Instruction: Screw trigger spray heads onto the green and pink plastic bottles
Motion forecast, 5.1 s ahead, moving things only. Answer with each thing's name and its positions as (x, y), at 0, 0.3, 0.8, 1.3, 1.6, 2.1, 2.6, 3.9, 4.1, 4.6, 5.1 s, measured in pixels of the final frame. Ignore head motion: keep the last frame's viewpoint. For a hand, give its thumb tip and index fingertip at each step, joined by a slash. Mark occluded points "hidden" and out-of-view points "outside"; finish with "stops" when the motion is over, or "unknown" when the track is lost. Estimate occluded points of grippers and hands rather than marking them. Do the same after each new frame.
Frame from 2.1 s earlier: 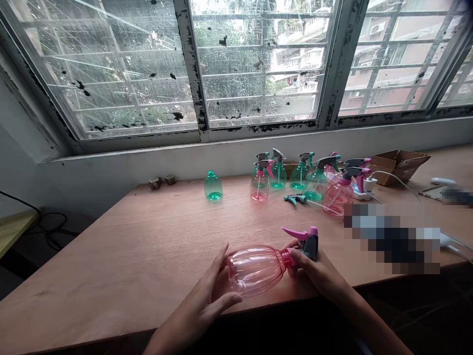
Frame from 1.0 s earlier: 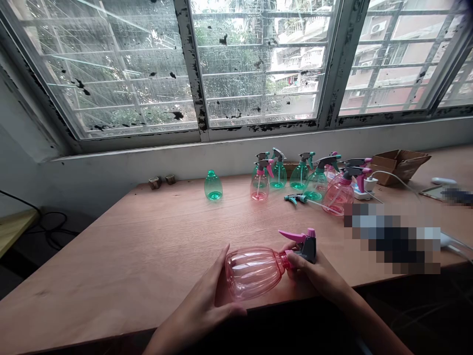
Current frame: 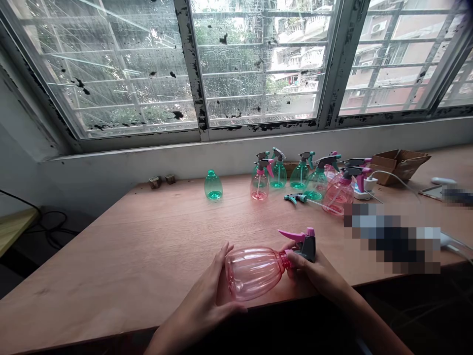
left hand: (244, 307)/(229, 243) (238, 294)/(227, 244) (238, 292)/(226, 243) (237, 290)/(230, 245) (248, 312)/(231, 244) (244, 309)/(231, 246) (244, 308)/(231, 246) (240, 296)/(230, 247) (241, 301)/(230, 247) (239, 298)/(229, 247) (237, 289)/(228, 246)

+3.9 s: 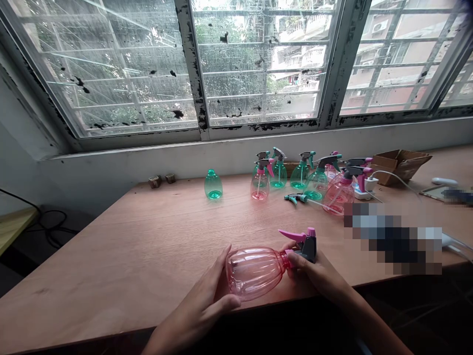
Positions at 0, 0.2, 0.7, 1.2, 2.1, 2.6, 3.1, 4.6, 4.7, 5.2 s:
left hand: (239, 296)/(230, 247) (241, 301)/(230, 247) (239, 298)/(229, 247) (237, 289)/(228, 246) (242, 298)/(228, 247) (243, 305)/(228, 245) (242, 303)/(228, 246) unknown

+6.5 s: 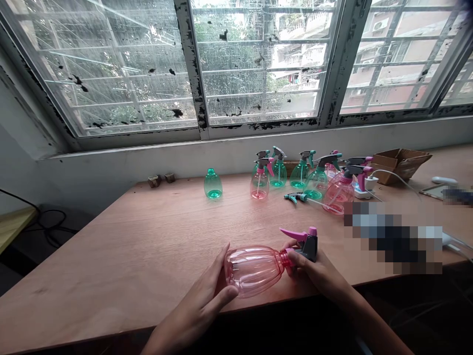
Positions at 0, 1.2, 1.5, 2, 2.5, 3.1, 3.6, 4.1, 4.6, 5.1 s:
left hand: (235, 285)/(227, 245) (237, 288)/(227, 245) (242, 304)/(227, 245) (242, 304)/(227, 243) (242, 301)/(227, 243) (240, 292)/(227, 243) (235, 284)/(224, 241) (241, 298)/(226, 245) (242, 305)/(227, 245) (240, 300)/(229, 245)

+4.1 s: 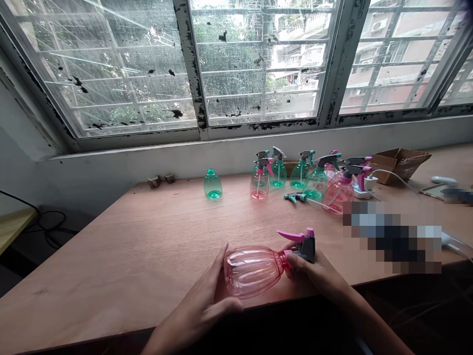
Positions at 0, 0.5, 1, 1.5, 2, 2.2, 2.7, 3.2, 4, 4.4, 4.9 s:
left hand: (241, 298)/(226, 245) (242, 305)/(226, 245) (240, 300)/(229, 245) (235, 284)/(229, 248) (234, 285)/(229, 245) (238, 291)/(229, 246) (236, 290)/(228, 247) (240, 299)/(230, 248) (235, 286)/(229, 248) (239, 299)/(231, 247) (238, 290)/(230, 246)

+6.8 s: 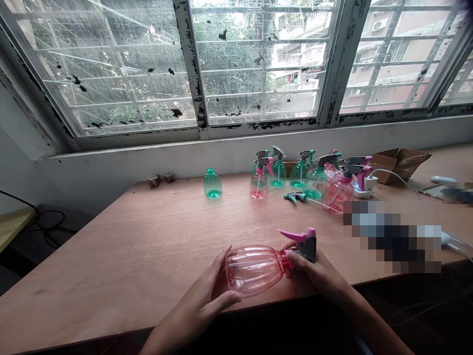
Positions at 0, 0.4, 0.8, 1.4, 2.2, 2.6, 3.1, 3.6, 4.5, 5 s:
left hand: (237, 291)/(231, 247) (238, 291)/(232, 247) (239, 290)/(232, 247) (238, 291)/(232, 247) (236, 290)/(229, 246) (237, 292)/(228, 245) (241, 303)/(229, 245) (241, 299)/(229, 244) (239, 299)/(230, 246) (239, 295)/(237, 261)
right hand: (287, 252)/(283, 254) (286, 250)/(283, 253) (286, 250)/(283, 253) (287, 251)/(283, 254) (287, 253)/(283, 253) (286, 252)/(282, 252) (286, 254)/(282, 254) (286, 254)/(281, 253) (284, 252)/(277, 250) (295, 250)/(292, 275)

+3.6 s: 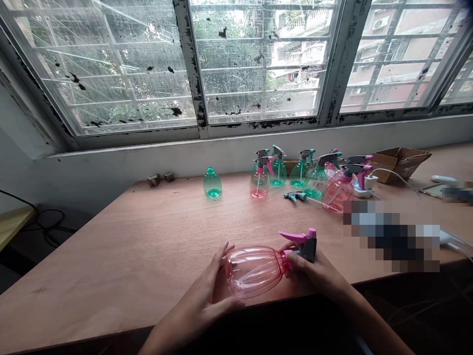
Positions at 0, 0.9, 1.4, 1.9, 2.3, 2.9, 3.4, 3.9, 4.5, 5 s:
pink plastic bottle: (256, 271) (254, 271) (261, 275) (263, 266) (290, 180) (281, 184) stops
pink and grey spray head: (308, 245) (308, 247) (312, 244) (315, 236) (319, 162) (280, 158) stops
green plastic bottle: (212, 183) (212, 183) (212, 183) (212, 183) (212, 183) (212, 183) (212, 183) (212, 183) (228, 184) (244, 194)
teal and grey spray head: (296, 196) (296, 196) (296, 196) (296, 196) (296, 196) (296, 196) (296, 196) (285, 199) (289, 174) (294, 177)
left hand: (240, 298)/(228, 243) (238, 298)/(230, 245) (239, 294)/(237, 261) (253, 299)/(238, 246) (252, 304)/(245, 250) (252, 309)/(249, 254) (224, 223)/(221, 204) (208, 188)/(203, 182) (228, 188)/(225, 178) (243, 197)/(243, 186)
right hand: (285, 253)/(281, 252) (284, 251)/(276, 249) (295, 250)/(292, 274) (307, 253)/(302, 261) (311, 174)/(313, 172) (282, 162)/(289, 165) (294, 197)/(295, 193) (287, 204)/(287, 198) (278, 179)/(291, 172) (276, 181)/(296, 172)

